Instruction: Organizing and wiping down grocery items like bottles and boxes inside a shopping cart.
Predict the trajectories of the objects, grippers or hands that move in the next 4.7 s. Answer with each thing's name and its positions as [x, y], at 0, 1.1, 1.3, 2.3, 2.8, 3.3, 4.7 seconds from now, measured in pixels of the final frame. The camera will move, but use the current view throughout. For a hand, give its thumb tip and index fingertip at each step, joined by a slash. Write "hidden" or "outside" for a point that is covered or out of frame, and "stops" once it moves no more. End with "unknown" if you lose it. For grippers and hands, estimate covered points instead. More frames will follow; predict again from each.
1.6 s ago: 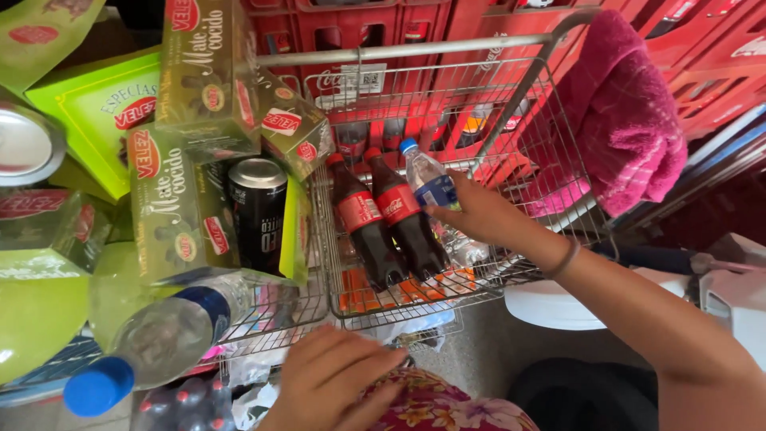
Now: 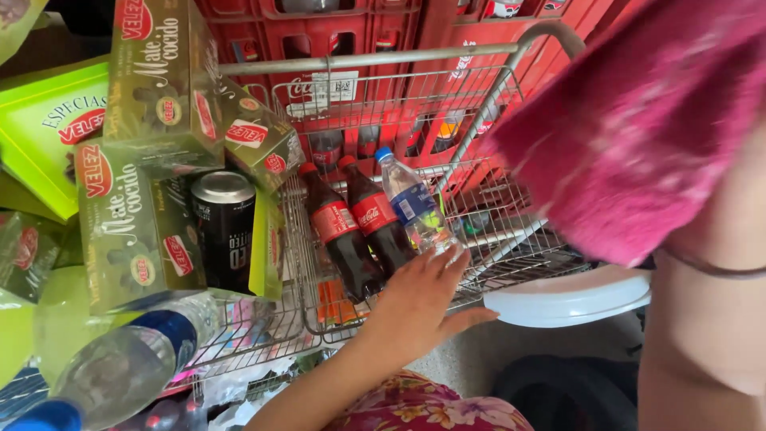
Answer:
pink checked towel: hidden [318, 256] [334, 227] [371, 195] [411, 163] [401, 195] [448, 153]
left hand: [493, 317]/[465, 252] [165, 194]/[217, 202] [238, 142]/[232, 143] [63, 144]/[80, 133] [136, 71]/[182, 97] [361, 111]/[376, 69] [288, 37]/[293, 57]

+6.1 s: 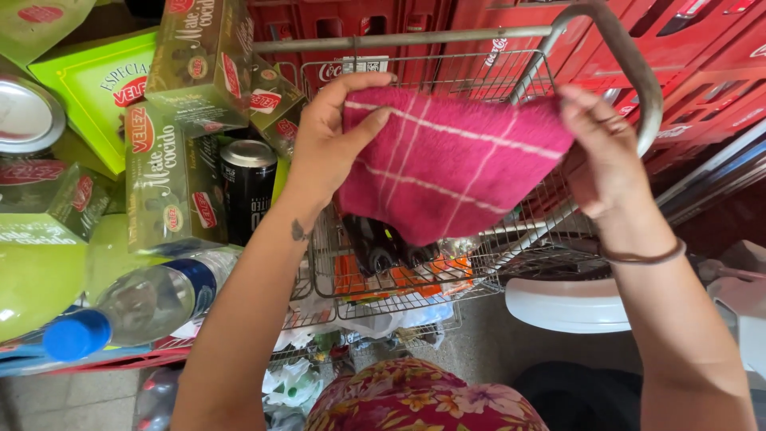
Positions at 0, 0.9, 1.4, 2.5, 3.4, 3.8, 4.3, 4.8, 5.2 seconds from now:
pink checked towel: [449, 162] [436, 183] [486, 181] [395, 127] [498, 105] [493, 144] [501, 210] [457, 134] [471, 163]
left hand: [386, 115]/[388, 82] [397, 150]/[387, 122] [398, 128]/[391, 118] [357, 97]/[370, 89] [430, 314]/[447, 241] [424, 287]/[439, 247] [414, 289]/[433, 251] stops
right hand: [571, 110]/[569, 91] [499, 180]/[507, 152] [595, 144]/[601, 131] [410, 148]/[463, 63] [481, 113]/[458, 92] [502, 187]/[465, 163] [528, 224]/[496, 228] [475, 143]/[461, 122] [483, 198]/[461, 177]

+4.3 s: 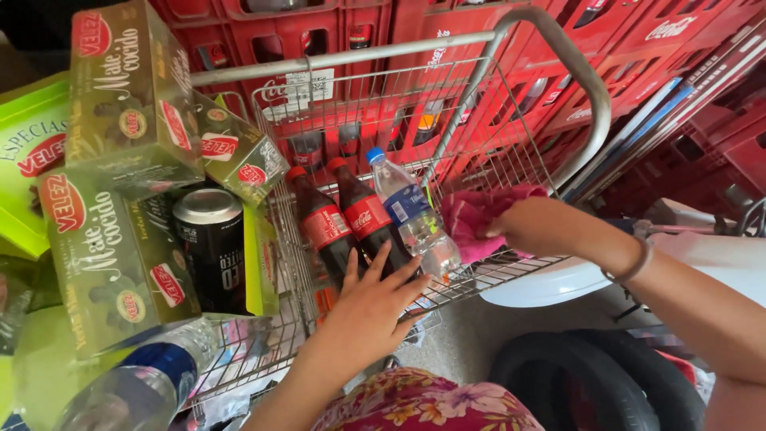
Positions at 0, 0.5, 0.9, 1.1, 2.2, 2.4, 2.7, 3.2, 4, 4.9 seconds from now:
pink checked towel: [485, 219] [432, 150] [446, 176] [482, 244] [542, 202] [544, 242] [500, 150] [434, 113] [285, 133] [344, 285]
left hand: [421, 320]/[431, 276] [423, 318]/[428, 276] [421, 318]/[428, 274] [422, 318]/[427, 274] [420, 321]/[430, 275] [422, 320]/[432, 275] [420, 320]/[429, 273] [420, 322]/[434, 294] [428, 318]/[421, 293] [429, 319]/[421, 290]
right hand: [514, 230]/[481, 237] [451, 158]/[433, 138] [463, 209]/[439, 191] [510, 256]/[484, 255] [552, 236]/[556, 247] [563, 232]/[549, 252] [518, 137]/[524, 126] [436, 95]/[453, 89] [277, 182]/[283, 131] [380, 303]/[365, 296]

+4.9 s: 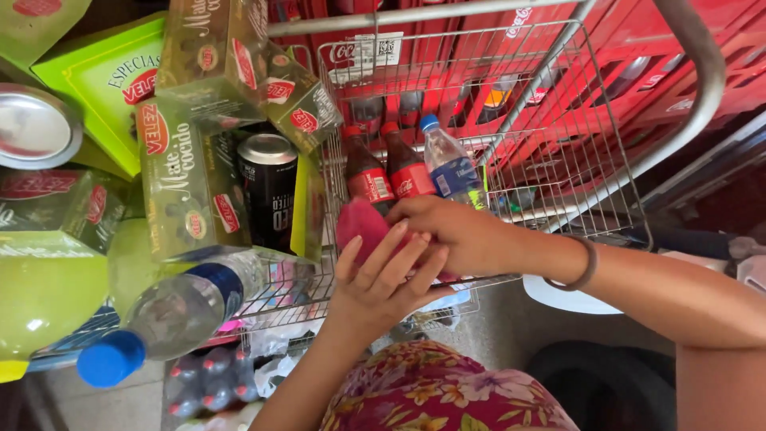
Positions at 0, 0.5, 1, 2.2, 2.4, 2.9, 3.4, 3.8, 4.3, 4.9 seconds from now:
pink checked towel: [371, 237] [456, 247] [589, 179] [531, 209] [543, 150] [508, 121] [526, 142] [355, 89] [347, 108] [403, 100]
left hand: [451, 285]/[445, 252] [459, 286]/[438, 223] [462, 292]/[435, 240] [455, 293]/[430, 245] [452, 295]/[429, 245] [453, 294]/[429, 245] [454, 295]/[427, 246] [453, 295]/[424, 249] stops
right hand: [404, 260]/[390, 252] [500, 254]/[494, 268] [646, 167]/[625, 171] [567, 215]/[533, 221] [582, 114]/[543, 113] [525, 151]/[495, 145] [565, 123]/[532, 104] [390, 70]/[357, 46] [369, 101]/[340, 105] [438, 84]/[433, 98]

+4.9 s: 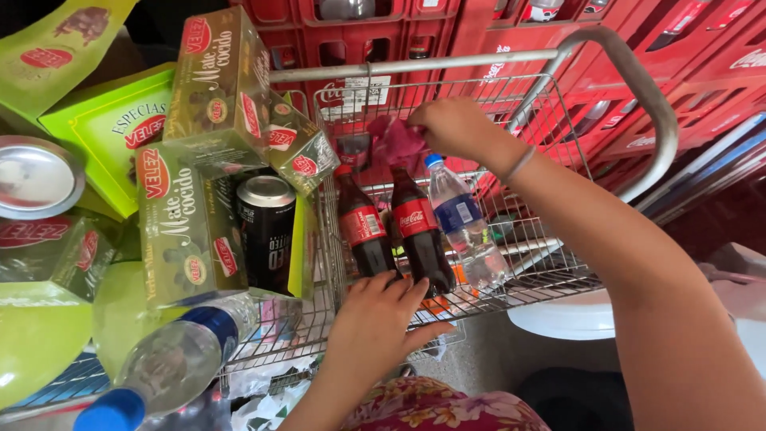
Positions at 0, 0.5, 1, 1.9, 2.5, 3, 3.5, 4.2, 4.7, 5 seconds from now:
pink checked towel: [397, 141] [510, 109] [549, 133] [547, 134] [545, 136] [537, 142] [537, 148] [547, 139] [519, 150] [492, 142]
small water bottle with blue cap: [463, 220] [463, 220] [463, 220] [542, 214] stops
small Coca-Cola bottle: [418, 226] [418, 226] [425, 234] [499, 215] [501, 217] [505, 222] [500, 218] stops
small Coca-Cola bottle: [364, 231] [364, 231] [364, 231] [364, 231] [364, 231] [364, 231] [375, 241] [472, 227] [472, 227] [456, 224]
left hand: [451, 331]/[419, 283] [474, 315]/[424, 248] [457, 233]/[411, 188] [560, 261]/[543, 211] [522, 272]/[499, 222] [521, 292]/[492, 246] [412, 245]/[382, 175] [505, 242]/[456, 189] [519, 287]/[466, 228] [543, 325]/[462, 235]
right hand: [430, 128]/[425, 141] [560, 94]/[536, 76] [594, 121]/[583, 98] [590, 134]/[585, 104] [588, 133]/[582, 104] [578, 136]/[568, 113] [579, 139]/[572, 117] [591, 139]/[586, 107] [556, 142]/[545, 122] [525, 133]/[511, 112]

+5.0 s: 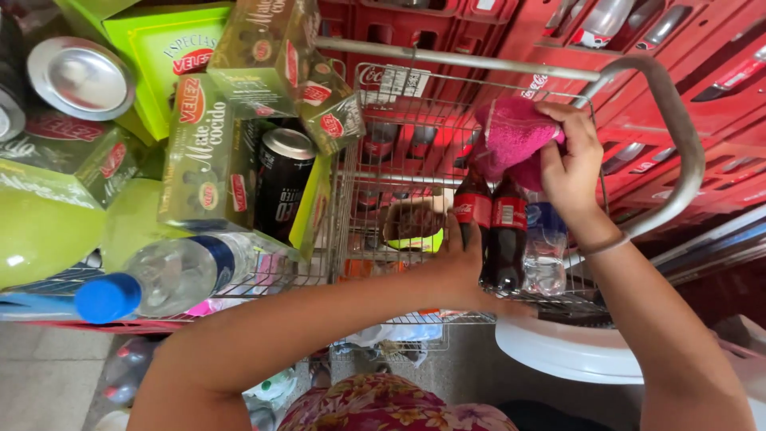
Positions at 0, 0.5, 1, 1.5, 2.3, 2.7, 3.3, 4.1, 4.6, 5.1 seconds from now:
pink checked towel: [515, 139] [364, 242] [392, 173] [373, 246] [366, 230] [389, 198] [365, 251] [373, 186] [384, 224] [399, 110]
left hand: [526, 321]/[465, 225] [502, 308]/[478, 265] [496, 309]/[477, 242] [494, 311]/[473, 276] [492, 302]/[477, 259] [495, 315]/[478, 255] [501, 312]/[480, 274] [507, 313]/[483, 255] stops
right hand: [549, 137]/[539, 112] [390, 249]/[367, 258] [429, 183]/[418, 193] [419, 244]/[389, 257] [400, 233]/[377, 245] [419, 184]/[409, 192] [380, 272]/[356, 248] [364, 179]/[363, 174] [406, 218]/[384, 203] [386, 138]/[371, 128]

